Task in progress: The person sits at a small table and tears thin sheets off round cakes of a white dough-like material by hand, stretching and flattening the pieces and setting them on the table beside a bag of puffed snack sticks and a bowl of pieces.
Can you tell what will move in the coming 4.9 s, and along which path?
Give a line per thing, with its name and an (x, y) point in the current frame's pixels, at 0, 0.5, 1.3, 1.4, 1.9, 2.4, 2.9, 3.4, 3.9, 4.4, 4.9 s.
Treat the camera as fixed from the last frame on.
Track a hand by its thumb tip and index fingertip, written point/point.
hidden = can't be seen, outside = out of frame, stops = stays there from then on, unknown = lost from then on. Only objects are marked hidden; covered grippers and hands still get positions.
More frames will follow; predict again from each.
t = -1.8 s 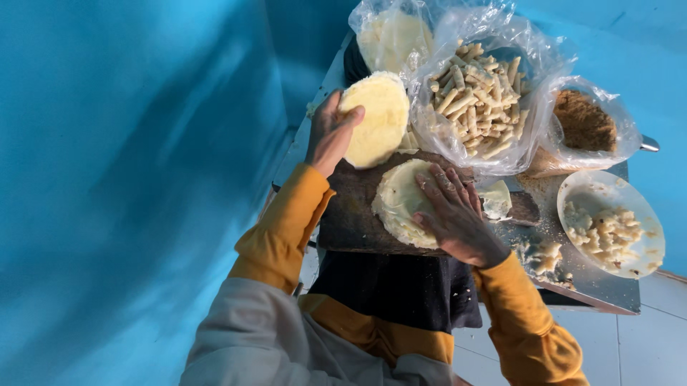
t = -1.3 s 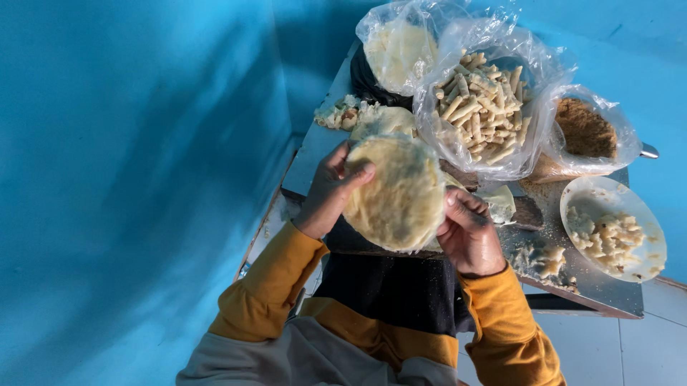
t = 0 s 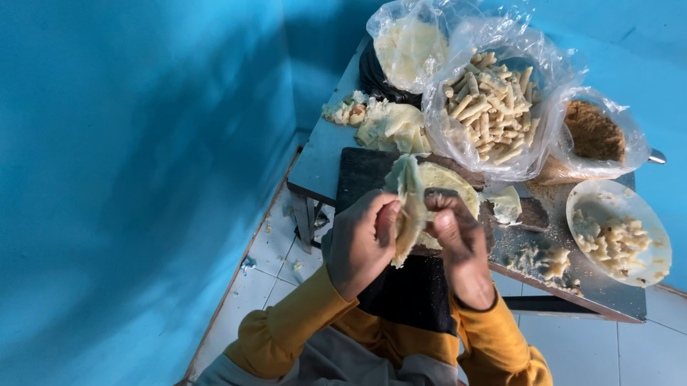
stack of round dough sheets: (407, 210) (414, 210) (439, 142) (404, 133) (390, 136) stops
thin round dough sheet: hidden hidden (302, 184) (332, 175) (408, 196) (413, 210) (424, 206) (422, 202) (432, 228) (429, 236) (398, 242)
left hand: (398, 201)/(399, 199) (423, 229)/(398, 210) (288, 171)/(290, 161) (308, 171)/(314, 155) (369, 173)/(406, 168) (373, 179)/(401, 173) (409, 211)/(407, 178) (441, 238)/(412, 168) (422, 223)/(416, 179) (410, 216)/(412, 187) (378, 218)/(384, 217)
right hand: (435, 216)/(424, 208) (433, 215)/(441, 202) (468, 134)/(481, 123) (436, 117)/(448, 100) (441, 179)/(442, 165) (455, 196)/(461, 198) (461, 210)/(470, 198) (441, 237)/(447, 227) (457, 227)/(454, 217) (458, 217)/(457, 218) (510, 224)/(509, 228)

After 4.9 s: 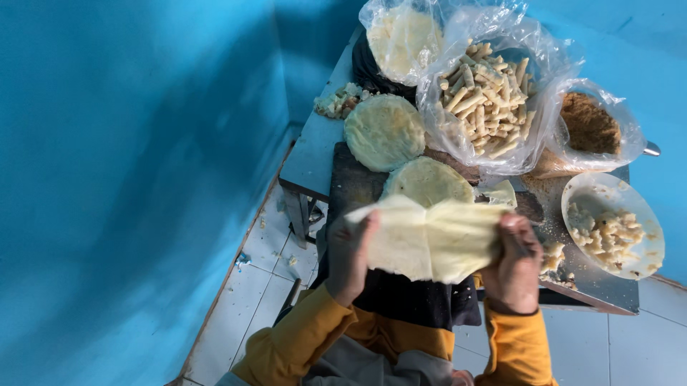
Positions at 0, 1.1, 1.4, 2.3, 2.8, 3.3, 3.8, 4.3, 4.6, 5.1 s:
stack of round dough sheets: (383, 132) (383, 132) (383, 132) (383, 132) (383, 132) (383, 132) (383, 132) (383, 132) (383, 132) (389, 118)
thin round dough sheet: (393, 238) (334, 229) (336, 226) (335, 225) (446, 229) (464, 168) (434, 193) (435, 194) (425, 189) (425, 189)
thin round dough sheet: (464, 240) (427, 197) (429, 197) (433, 201) (442, 196) (442, 196) hidden hidden hidden hidden
left hand: (373, 214)/(378, 213) (408, 237)/(412, 208) (406, 236)/(408, 216) (389, 209)/(388, 202) (419, 222)/(418, 210) (436, 173)/(434, 173) (404, 213)/(410, 211) (411, 230)/(411, 218) (369, 138)/(344, 122) (379, 95)/(356, 77)
right hand: (506, 218)/(505, 222) (460, 184)/(455, 181) (455, 192)/(453, 185) (451, 196)/(462, 174) (463, 221)/(464, 212) (491, 183)/(488, 176) (462, 224)/(457, 213) (472, 226)/(458, 205) (412, 211)/(410, 174) (413, 215)/(411, 180)

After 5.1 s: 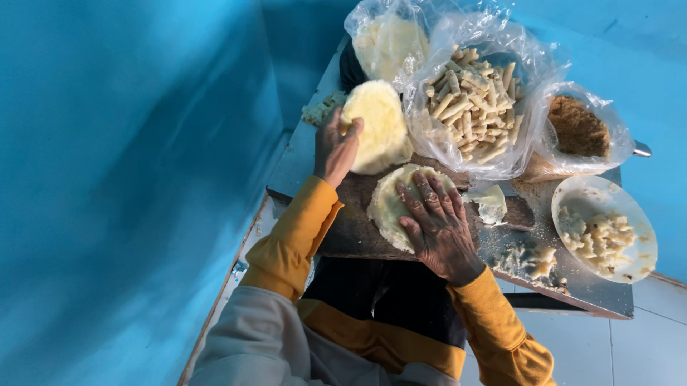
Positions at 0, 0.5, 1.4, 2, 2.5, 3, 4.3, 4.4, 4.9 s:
stack of round dough sheets: (376, 127) (416, 168) (460, 235) (436, 219) (431, 222) (426, 230) (426, 254) (424, 256) (422, 241)
left hand: (367, 103)/(345, 85) (385, 161)/(388, 155) (414, 234)/(435, 222) (416, 253)/(436, 239) (426, 261)/(434, 229) (425, 260)/(430, 254) (417, 260)/(417, 242) (425, 267)/(420, 250) (423, 268)/(422, 246)
right hand: (404, 222)/(401, 186) (451, 205)/(452, 173) (496, 223)/(508, 201) (434, 272)/(455, 246) (443, 265)/(453, 250) (446, 271)/(452, 261) (469, 266)/(469, 256) (458, 275)/(463, 257) (448, 273)/(452, 263)

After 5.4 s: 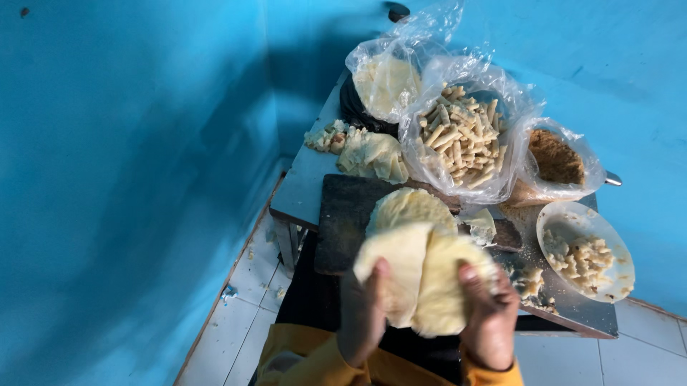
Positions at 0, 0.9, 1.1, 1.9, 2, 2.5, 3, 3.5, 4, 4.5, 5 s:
stack of round dough sheets: (394, 270) (355, 157) stops
thin round dough sheet: (451, 283) (437, 258) (435, 264) (445, 263) (442, 267) (427, 262) (431, 261) (425, 268) (433, 278) (433, 283) (405, 271)
left hand: (382, 254)/(396, 247) (377, 214)/(426, 222) (386, 243)/(419, 243) (392, 266)/(409, 263) (408, 266)/(411, 272) (410, 280)/(416, 259) (412, 281)/(421, 258) (431, 287)/(434, 281) (424, 282)/(421, 276) (425, 283)/(422, 274) (387, 265)/(397, 258)
right hand: (468, 268)/(467, 259) (468, 240)/(465, 231) (467, 245)/(466, 236) (484, 248)/(487, 241) (476, 248)/(483, 242) (437, 290)/(443, 276) (445, 293)/(448, 284) (449, 299)/(449, 287) (457, 286)/(459, 276) (453, 282)/(452, 275) (461, 302)/(456, 303)

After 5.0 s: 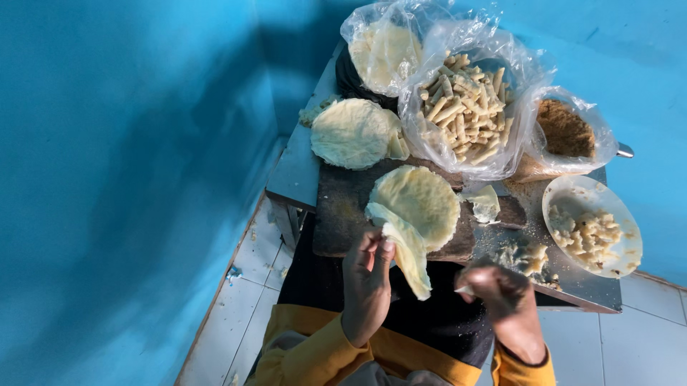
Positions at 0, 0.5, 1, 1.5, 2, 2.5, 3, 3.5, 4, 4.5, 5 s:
thin round dough sheet: (406, 250) (424, 278) (424, 259) (425, 277) (426, 265) (423, 268) (416, 275) (401, 271) (375, 306) (417, 167) (324, 204)
thin round dough sheet: hidden hidden hidden hidden hidden hidden hidden (456, 272) (442, 294) (470, 159) (414, 201)
left hand: (388, 244)/(398, 236) (415, 260)/(420, 256) (415, 256)/(415, 250) (432, 270)/(419, 258) (419, 268)/(413, 257) (410, 257)/(411, 246) (425, 276)/(414, 252) (379, 258)/(385, 249) (417, 297)/(419, 265) (410, 175)/(431, 164) (380, 215)/(381, 212)
right hand: (463, 280)/(458, 281) (446, 272)/(448, 264) (455, 258)/(451, 244) (437, 268)/(440, 257) (444, 262)/(449, 253) (464, 255)/(460, 244) (441, 267)/(445, 253) (462, 254)/(456, 243) (449, 281)/(447, 267) (509, 180)/(517, 168) (454, 230)/(441, 221)

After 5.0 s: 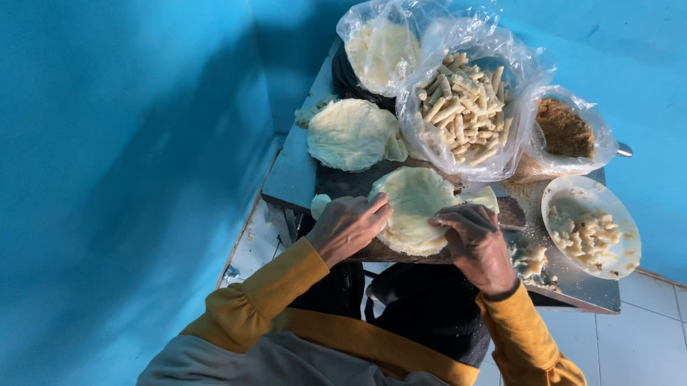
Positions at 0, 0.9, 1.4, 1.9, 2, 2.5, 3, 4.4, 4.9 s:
thin round dough sheet: (321, 206) (403, 251) (434, 247) (431, 255) (425, 259) (423, 282) (423, 261) (424, 276) (419, 271)
left hand: (378, 216)/(379, 213) (411, 209)/(414, 202) (408, 246)/(410, 222) (426, 245)/(427, 230) (423, 243)/(427, 237) (421, 249)/(417, 229) (426, 263)/(425, 256) (414, 261)/(421, 260) (400, 250)/(411, 248)
right hand: (452, 232)/(439, 222) (428, 238)/(432, 203) (473, 231)/(476, 219) (452, 253)/(456, 238) (456, 261)/(457, 244) (456, 269)/(449, 263) (440, 273)/(435, 264) (436, 262)/(443, 240) (460, 248)/(464, 240)

